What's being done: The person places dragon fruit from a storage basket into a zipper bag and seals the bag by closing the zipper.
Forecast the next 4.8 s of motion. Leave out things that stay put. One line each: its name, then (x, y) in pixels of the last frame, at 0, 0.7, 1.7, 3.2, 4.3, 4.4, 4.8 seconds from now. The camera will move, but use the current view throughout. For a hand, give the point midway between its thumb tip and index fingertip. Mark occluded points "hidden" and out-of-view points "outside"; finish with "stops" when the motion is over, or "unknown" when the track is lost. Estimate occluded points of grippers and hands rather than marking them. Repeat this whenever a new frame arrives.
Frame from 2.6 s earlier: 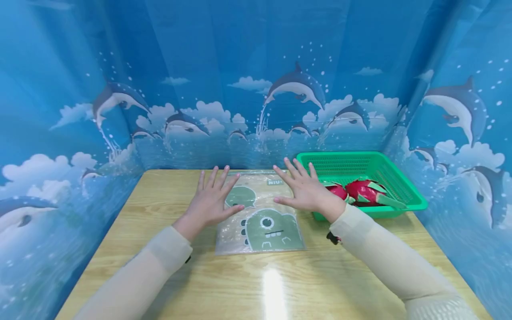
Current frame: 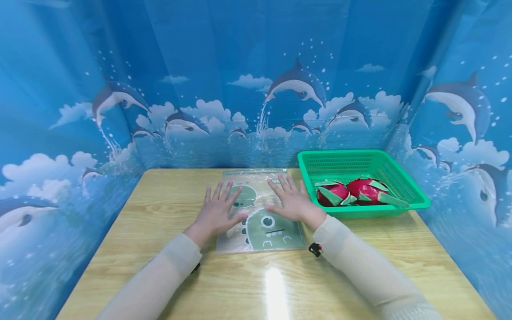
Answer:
left hand: (243, 201) (242, 198) (240, 189) (230, 178) stops

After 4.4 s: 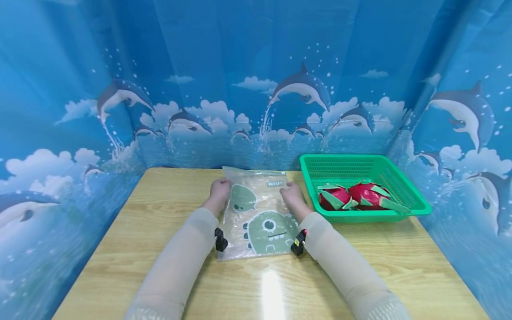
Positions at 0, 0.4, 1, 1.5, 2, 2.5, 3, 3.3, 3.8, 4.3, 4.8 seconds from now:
clear zipper bag with green dinosaur print: (258, 212) (258, 212) (257, 210) (255, 207) (255, 205) (255, 203) stops
left hand: (228, 180) (230, 181) (229, 179) (225, 176) (225, 174) (226, 171) (230, 170) (230, 171) (231, 171) stops
right hand: (284, 187) (286, 188) (288, 187) (287, 186) (286, 185) (287, 185) (284, 183) (281, 180) (275, 173) (272, 163) (269, 160)

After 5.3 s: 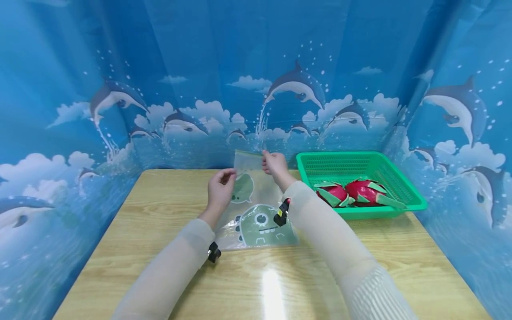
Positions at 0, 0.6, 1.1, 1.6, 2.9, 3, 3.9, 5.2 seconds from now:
left hand: (235, 172) (238, 173) (238, 175) (234, 174) (230, 144) (233, 144) (250, 153) (251, 169)
right hand: (262, 155) (265, 156) (266, 159) (265, 160) (264, 164) (264, 164) (261, 163) (259, 167)

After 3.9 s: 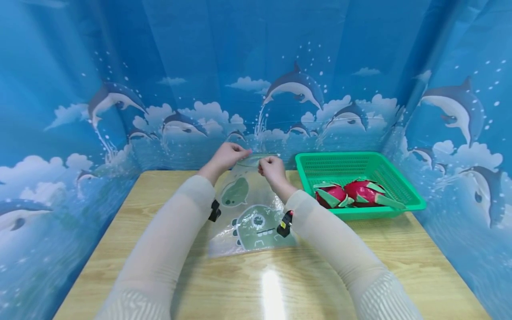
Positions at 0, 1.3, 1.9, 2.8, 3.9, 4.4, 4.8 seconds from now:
clear zipper bag with green dinosaur print: (251, 204) (254, 202) (252, 200) (252, 200) (259, 197) stops
left hand: (249, 154) (250, 170) (247, 169) (232, 170) (222, 171) (218, 172) (216, 172)
right hand: (260, 164) (258, 168) (258, 168) (261, 172) (273, 166) (275, 165) (277, 164)

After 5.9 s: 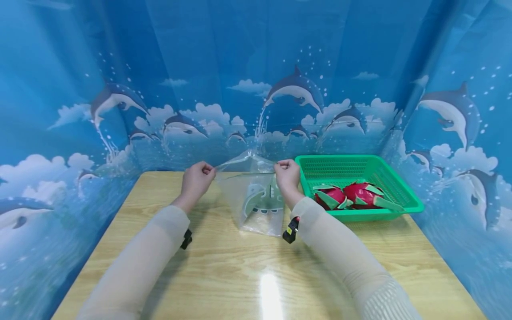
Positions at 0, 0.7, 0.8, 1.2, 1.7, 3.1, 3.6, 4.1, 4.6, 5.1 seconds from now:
left hand: (214, 171) (224, 168) (226, 168) (231, 169) (232, 170) (234, 171) stops
right hand: (276, 164) (274, 171) (274, 171) (274, 173) (272, 172) (285, 162) (298, 169) (312, 181) (325, 189) (324, 192)

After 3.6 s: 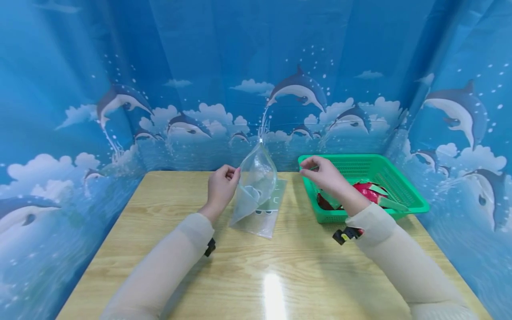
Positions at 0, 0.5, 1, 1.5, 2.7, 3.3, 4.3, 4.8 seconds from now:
right hand: (300, 169) (314, 181) (328, 189) (326, 192) (327, 191) (331, 185) (336, 182) (341, 178)

